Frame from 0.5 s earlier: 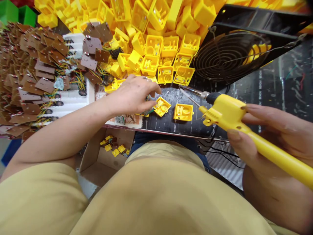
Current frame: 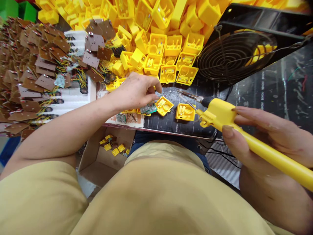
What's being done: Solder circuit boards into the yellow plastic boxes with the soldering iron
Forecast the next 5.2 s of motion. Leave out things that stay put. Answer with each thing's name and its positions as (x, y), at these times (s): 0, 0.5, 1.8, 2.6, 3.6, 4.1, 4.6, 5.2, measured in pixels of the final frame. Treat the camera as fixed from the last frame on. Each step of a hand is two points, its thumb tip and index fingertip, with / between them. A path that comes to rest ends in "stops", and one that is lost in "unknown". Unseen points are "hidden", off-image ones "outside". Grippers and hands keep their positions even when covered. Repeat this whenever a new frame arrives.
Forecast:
yellow soldering iron: hidden hidden (181, 85) (191, 68) hidden hidden (247, 142) (209, 96)
yellow plastic box: (163, 106) (163, 106) (157, 96) (171, 93) (163, 118) stops
small green circuit board with wires: (149, 108) (148, 108) (145, 104) (148, 103) (142, 118) stops
left hand: (155, 97)/(159, 97) (152, 96)/(154, 97) (147, 94)/(145, 94) (151, 93)/(150, 94) (153, 109)/(154, 112) (154, 110)/(155, 111) (156, 109)/(155, 108) (160, 96)/(161, 96)

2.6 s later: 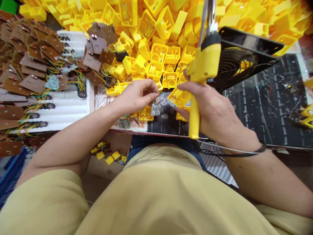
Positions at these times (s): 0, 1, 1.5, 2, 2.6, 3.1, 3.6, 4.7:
yellow soldering iron: (201, 75) hidden hidden (250, 139) (210, 100) (252, 126) hidden (247, 143)
yellow plastic box: (179, 97) (171, 121) stops
small green circuit board with wires: (157, 106) (152, 121) stops
left hand: (156, 97)/(155, 98) (157, 113)/(157, 116) (157, 114)/(159, 115) (160, 113)/(159, 112) (163, 100)/(162, 101) (169, 106)/(171, 106) (168, 108)/(167, 110) (171, 109)/(171, 111)

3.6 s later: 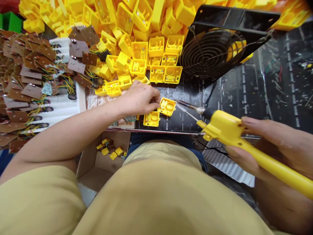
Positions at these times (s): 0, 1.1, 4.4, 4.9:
yellow plastic box: (152, 118) (152, 118) (104, 137) hidden
yellow plastic box: (167, 106) (168, 107) (99, 119) hidden
small green circuit board with wires: (130, 119) (130, 119) (92, 158) hidden
left hand: (155, 105)/(155, 106) (157, 105)/(157, 108) (101, 160)/(101, 145) (105, 128)/(104, 127)

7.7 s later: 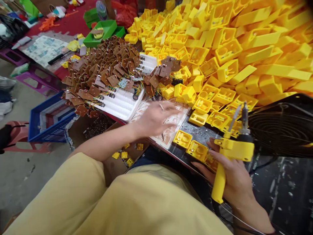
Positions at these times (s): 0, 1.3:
yellow soldering iron: (229, 157) (219, 146)
left hand: (177, 127)/(180, 112) (163, 124)/(164, 125)
right hand: (197, 159)/(207, 150) (191, 149)/(197, 142)

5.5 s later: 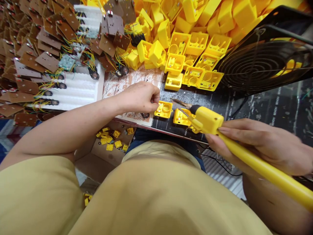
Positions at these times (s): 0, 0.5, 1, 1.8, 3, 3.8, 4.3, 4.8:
yellow soldering iron: hidden hidden (220, 144) (220, 145) (224, 147) (230, 147) (233, 147) (249, 133)
left hand: (151, 106)/(153, 106) (150, 104)/(153, 105) (151, 106)/(153, 109) (149, 104)/(149, 109) (153, 109)/(153, 110) (153, 108)/(153, 110) (153, 108)/(153, 110) (144, 93)/(145, 94)

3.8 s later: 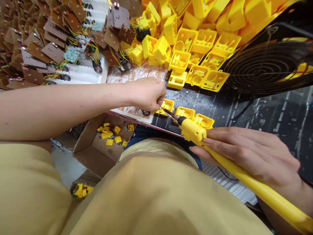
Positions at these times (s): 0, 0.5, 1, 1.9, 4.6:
yellow soldering iron: (228, 149) (231, 149) (250, 135) (194, 103) hidden
yellow plastic box: (166, 107) (166, 107) (166, 107) (156, 104) (172, 109)
small green circuit board with speaker: (146, 111) (146, 111) (146, 104) (128, 109) hidden
left hand: (154, 105)/(154, 108) (154, 105)/(154, 107) (147, 89)/(148, 90) (134, 99)/(147, 99) (164, 103)/(158, 109)

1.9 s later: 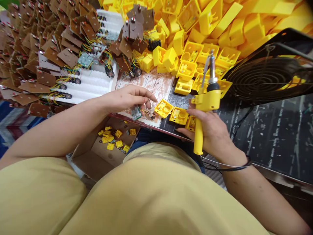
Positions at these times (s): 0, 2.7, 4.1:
yellow soldering iron: (203, 108) hidden (249, 147)
yellow plastic box: (164, 108) (178, 114) (178, 113)
left hand: (144, 103)/(156, 103) (173, 107)/(166, 113) (173, 106)/(169, 109)

